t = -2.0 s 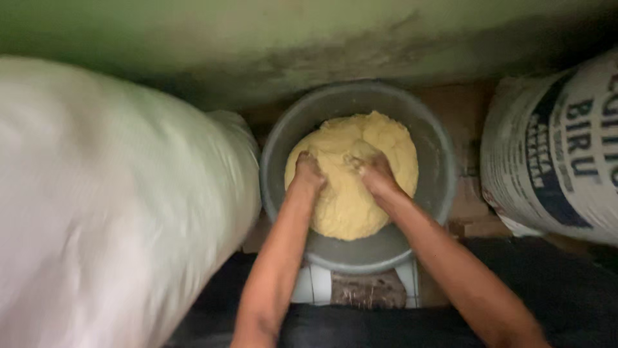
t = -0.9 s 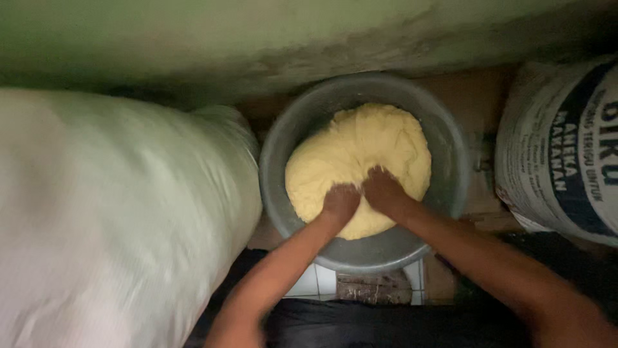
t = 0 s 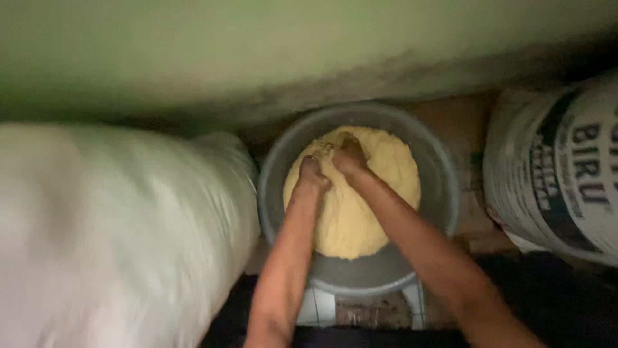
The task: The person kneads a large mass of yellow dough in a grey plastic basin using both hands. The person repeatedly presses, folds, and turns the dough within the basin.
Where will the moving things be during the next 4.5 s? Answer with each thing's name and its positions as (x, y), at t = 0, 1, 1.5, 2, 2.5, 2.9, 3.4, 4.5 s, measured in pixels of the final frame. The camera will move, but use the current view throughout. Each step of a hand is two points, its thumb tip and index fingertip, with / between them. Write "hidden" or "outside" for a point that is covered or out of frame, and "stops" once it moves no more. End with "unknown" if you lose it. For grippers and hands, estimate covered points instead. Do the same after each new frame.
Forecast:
large mass of yellow dough: (351, 190) (350, 182) (353, 200) (351, 199) (361, 202) (353, 193) (349, 203) (349, 195)
left hand: (324, 154)/(326, 154) (344, 202)/(341, 199) (341, 266)/(338, 260) (373, 220)/(379, 213) (351, 170)/(344, 162) (349, 144)/(341, 142) (329, 257)/(330, 249) (334, 157)/(331, 157)
right hand: (328, 146)/(337, 144) (359, 196)/(359, 189) (393, 245)/(384, 238) (328, 180)/(332, 160) (395, 181)/(389, 171) (369, 153)/(366, 150) (365, 264)/(363, 251) (338, 149)/(354, 141)

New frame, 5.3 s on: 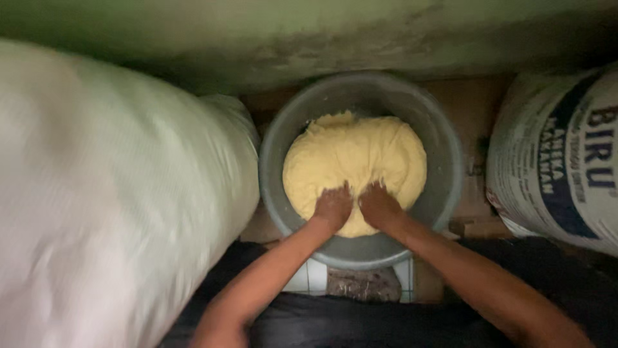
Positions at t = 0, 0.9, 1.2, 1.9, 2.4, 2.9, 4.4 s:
large mass of yellow dough: (354, 170) (353, 169) (356, 169) (359, 156) (356, 175) (354, 164) (356, 168)
left hand: (346, 201)/(344, 183) (311, 147)/(311, 143) (323, 145)/(320, 144) (352, 172)/(351, 170) (327, 201)/(330, 196) (320, 128)/(322, 126) (348, 192)/(347, 189)
right hand: (368, 207)/(366, 196) (318, 152)/(333, 141) (319, 128)/(332, 126) (375, 190)/(370, 165) (386, 214)/(377, 200) (332, 121)/(337, 116) (367, 186)/(367, 179)

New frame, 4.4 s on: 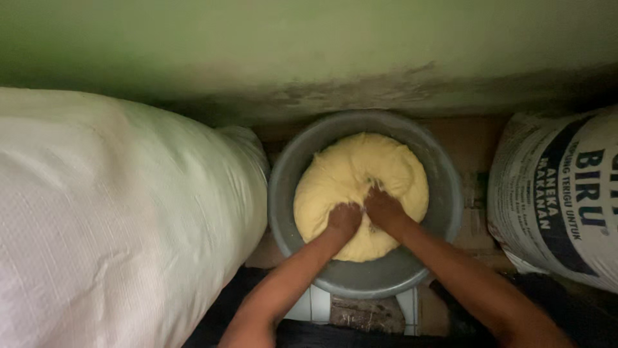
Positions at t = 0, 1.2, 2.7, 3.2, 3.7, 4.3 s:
large mass of yellow dough: (361, 194) (358, 202) (363, 199) (363, 214) (362, 206) (360, 207)
left hand: (354, 217)/(352, 214) (338, 186)/(337, 189) (378, 240)/(371, 241) (345, 241)/(344, 231) (342, 157)/(336, 155) (342, 260)/(341, 253)
right hand: (372, 212)/(372, 205) (355, 189)/(356, 182) (342, 163)/(349, 158) (395, 222)/(384, 217) (359, 152)/(359, 152) (383, 260)/(381, 254)

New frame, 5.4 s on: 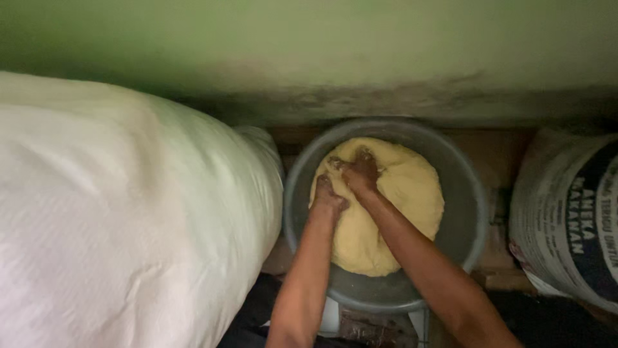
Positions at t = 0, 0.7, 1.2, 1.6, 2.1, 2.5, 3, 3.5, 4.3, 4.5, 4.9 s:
large mass of yellow dough: (378, 205) (373, 207) (370, 204) (370, 217) (368, 216) (370, 224) (370, 195) (370, 199) (373, 205) stops
left hand: (328, 172)/(338, 165) (326, 180)/(337, 173) (322, 174)/(333, 168) (324, 181)/(334, 177) (325, 185)/(334, 182) (325, 181)/(333, 181) (328, 175)/(334, 176) (333, 182)/(334, 187) (363, 215)/(363, 210) (357, 247)/(353, 236) (349, 161)/(348, 159)
right hand: (342, 162)/(355, 154) (338, 164)/(343, 153) (378, 148)/(381, 140) (394, 159)/(396, 151) (368, 164)/(363, 158) (401, 164)/(402, 156) (404, 168)/(406, 161) (373, 197)/(375, 186) (382, 232)/(379, 220) (386, 256)/(386, 248) (362, 156)/(371, 154)

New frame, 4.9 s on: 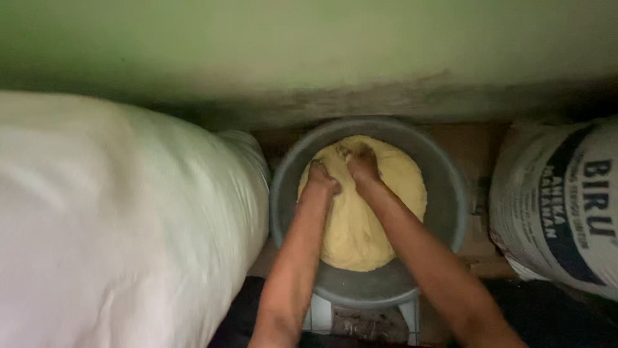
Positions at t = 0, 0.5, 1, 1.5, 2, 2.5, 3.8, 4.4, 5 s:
large mass of yellow dough: (361, 201) (362, 213) (364, 193) (360, 216) (363, 196) (370, 212) (363, 205) (365, 215) (365, 211)
left hand: (336, 157)/(335, 156) (349, 226)/(342, 210) (359, 214)/(357, 209) (327, 234)/(328, 229) (326, 184)/(327, 184) (359, 268)/(359, 249) (348, 150)/(352, 150) (357, 151)/(358, 154) (332, 253)/(333, 248)
right hand: (348, 152)/(357, 149) (392, 249)/(391, 241) (377, 228)/(376, 216) (363, 244)/(368, 237) (313, 181)/(321, 177) (406, 274)/(396, 261) (392, 161)/(392, 157) (396, 163)/(395, 162) (369, 265)/(369, 260)

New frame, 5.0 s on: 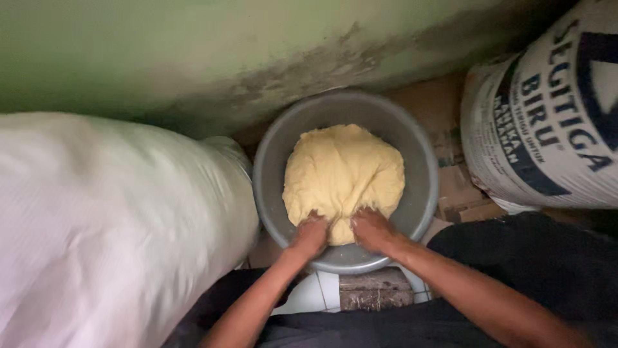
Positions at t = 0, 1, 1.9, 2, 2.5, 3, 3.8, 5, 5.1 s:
left hand: (323, 227)/(324, 222) (300, 146)/(307, 146) (337, 215)/(336, 214) (337, 197)/(336, 196) (316, 222)/(322, 213) (293, 179)/(303, 166) (346, 203)/(344, 197) (356, 207)/(355, 201) (341, 209)/(339, 205)
right hand: (357, 227)/(357, 223) (320, 136)/(330, 129) (360, 212)/(359, 206) (357, 198)/(354, 187) (354, 223)/(355, 213) (276, 163)/(289, 158) (366, 195)/(363, 186) (350, 190)/(344, 187) (358, 183)/(358, 182)

